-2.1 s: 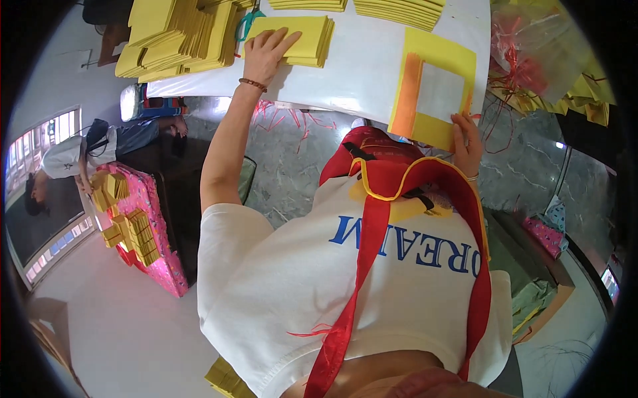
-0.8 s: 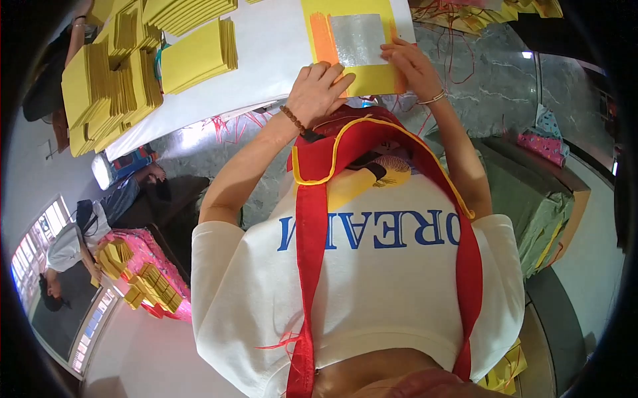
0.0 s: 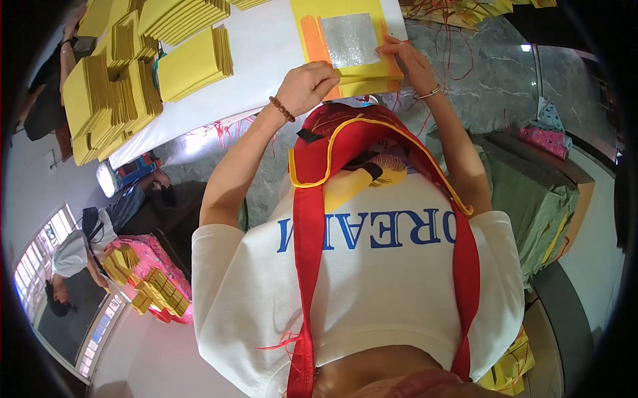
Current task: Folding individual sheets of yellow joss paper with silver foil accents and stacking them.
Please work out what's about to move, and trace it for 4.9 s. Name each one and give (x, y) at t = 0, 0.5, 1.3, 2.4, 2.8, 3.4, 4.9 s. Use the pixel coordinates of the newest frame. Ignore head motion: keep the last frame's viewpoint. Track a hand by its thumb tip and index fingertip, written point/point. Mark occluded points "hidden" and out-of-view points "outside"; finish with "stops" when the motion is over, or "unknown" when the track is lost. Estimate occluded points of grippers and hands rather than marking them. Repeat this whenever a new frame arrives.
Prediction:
yellow joss paper with silver foil: (347, 40) (349, 36) (347, 38) (347, 39) (352, 55) (350, 69) (345, 45)
left hand: (335, 82)/(333, 79) (330, 69)/(328, 71) (331, 76)/(330, 75) (331, 73)/(330, 64) (321, 73)/(332, 49) (323, 88)/(326, 77) (364, 66)/(358, 36)
right hand: (400, 45)/(380, 49) (404, 46)/(383, 51) (387, 68)/(380, 52) (392, 64)/(384, 49) (386, 60)/(383, 41) (386, 81)/(380, 68) (380, 60)/(383, 43)

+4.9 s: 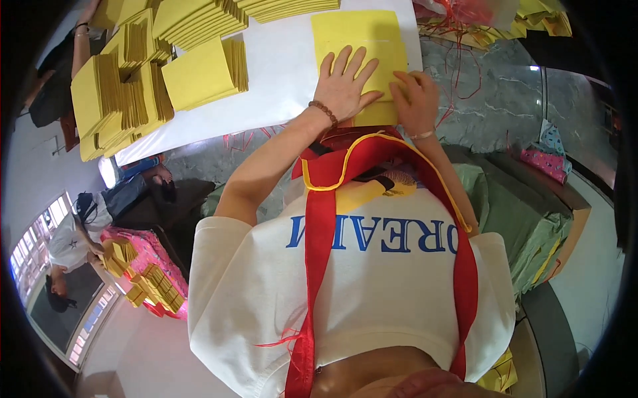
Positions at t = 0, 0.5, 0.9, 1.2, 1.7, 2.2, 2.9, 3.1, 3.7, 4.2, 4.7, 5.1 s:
yellow joss paper with silver foil: (363, 73) (364, 69) (353, 73) (242, 68) (206, 75) (204, 71) (201, 77) stops
left hand: (378, 93)/(376, 63) (374, 102)/(378, 69) (369, 84)/(373, 68) (246, 71)/(263, 38) (205, 87)/(219, 62) (211, 98)/(219, 63) (355, 121)/(359, 106) (352, 100)/(351, 96) (347, 91)/(345, 91) (346, 98)/(348, 99) (361, 127)/(377, 110) (362, 125)/(377, 102)
right hand: (394, 88)/(400, 71) (381, 112)/(386, 84) (401, 58)/(399, 47) (423, 55)/(414, 44) (411, 70)/(406, 63) (390, 93)/(387, 77) (405, 78)/(395, 77) (412, 74)/(396, 76) (397, 92)/(395, 76) (399, 94)/(395, 82) (402, 91)/(396, 84) (404, 90)/(397, 82)

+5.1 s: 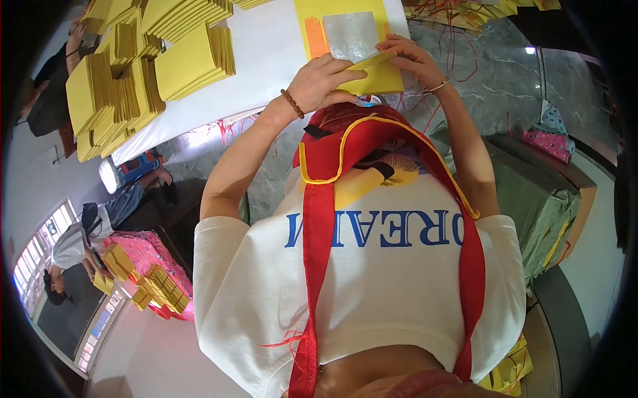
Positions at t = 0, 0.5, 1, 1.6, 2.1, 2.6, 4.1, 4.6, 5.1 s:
yellow joss paper with silver foil: (348, 37) (347, 35) (347, 35) (347, 35) (347, 35) (348, 35) (355, 71) (346, 44) (344, 43)
left hand: (352, 99)/(365, 74) (351, 94)/(362, 70) (351, 88)/(359, 71) (349, 79)/(349, 77) (350, 83)/(348, 79) (346, 76)/(345, 74) (311, 89)/(334, 74) (322, 65)/(318, 63) (318, 56)/(288, 34)
right hand: (392, 61)/(384, 54) (391, 57)/(384, 52) (392, 57)/(383, 50) (391, 57)/(384, 52) (391, 58)/(384, 53) (394, 57)/(385, 46) (389, 96)/(391, 85) (378, 53)/(383, 42) (377, 43)/(390, 32)

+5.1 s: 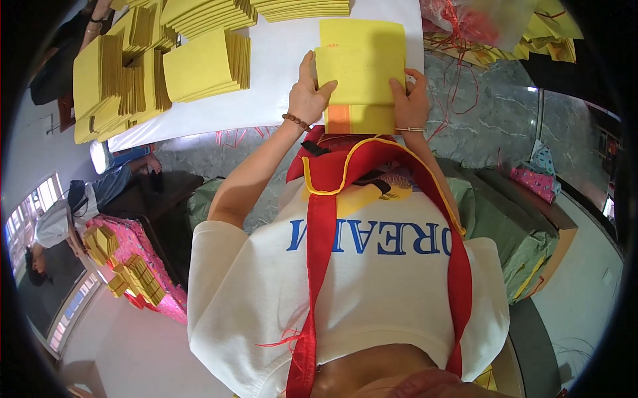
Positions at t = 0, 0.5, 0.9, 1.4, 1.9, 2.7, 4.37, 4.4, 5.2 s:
yellow joss paper with silver foil: (360, 76) (360, 74) (359, 76) (359, 76) (360, 73) (210, 63) (200, 59) stops
left hand: (333, 85)/(307, 56) (372, 89)/(371, 61) (373, 96)/(373, 67) (369, 106)/(372, 73) (373, 95)/(379, 72) (206, 77)/(218, 51) (349, 128)/(354, 118) (349, 127)/(353, 118) (347, 108)/(348, 106)
right hand: (391, 82)/(406, 72) (389, 79)/(402, 73) (387, 101)/(401, 80) (380, 104)/(385, 80) (387, 77)/(386, 53) (394, 95)/(393, 80) (406, 108)/(401, 100) (403, 109)/(399, 103) (398, 114)/(395, 102)

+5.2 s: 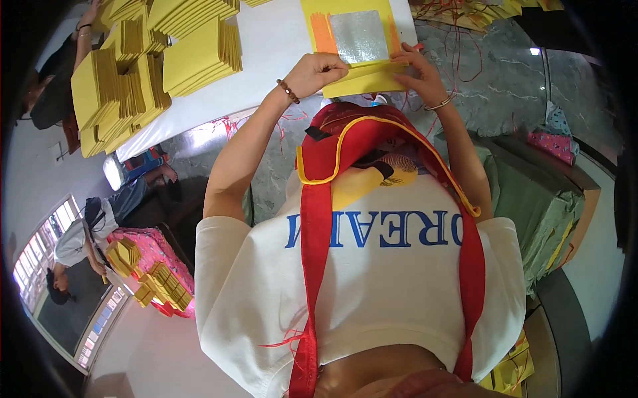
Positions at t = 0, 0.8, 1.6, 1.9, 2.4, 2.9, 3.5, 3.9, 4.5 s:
yellow joss paper with silver foil: (356, 37) (356, 37) (356, 37) (356, 38) (365, 63) (362, 62) (357, 40) stops
left hand: (343, 73)/(345, 72) (343, 76)/(348, 75) (350, 99)/(369, 74) (349, 96)/(367, 75) (341, 71)/(342, 42) (312, 77)/(342, 64) (327, 46)/(319, 52) (327, 41)/(318, 51) (372, 58)/(364, 29)
right hand: (398, 73)/(393, 62) (402, 75)/(395, 61) (398, 66)/(393, 56) (399, 66)/(394, 56) (396, 65)/(395, 52) (397, 68)/(395, 50) (391, 51)/(394, 36) stops

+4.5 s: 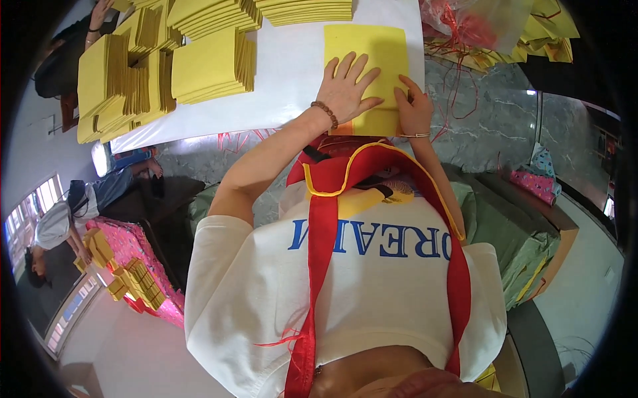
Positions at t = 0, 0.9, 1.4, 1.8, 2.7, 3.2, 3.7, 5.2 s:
yellow joss paper with silver foil: (366, 78) (365, 78) (310, 43) (212, 62) (206, 63) stops
left hand: (379, 100)/(378, 71) (373, 107)/(376, 79) (302, 60)/(317, 33) (209, 75)/(220, 52) (227, 86)/(234, 53) (353, 132)/(361, 116) (353, 114)/(352, 112) (354, 127)/(374, 117)
right hand: (396, 92)/(400, 81) (393, 77)/(399, 60) (432, 87)/(432, 71) (407, 93)/(402, 83) (404, 106)/(405, 95) (396, 104)/(395, 96) (411, 98)/(398, 97) (399, 105)/(397, 99)

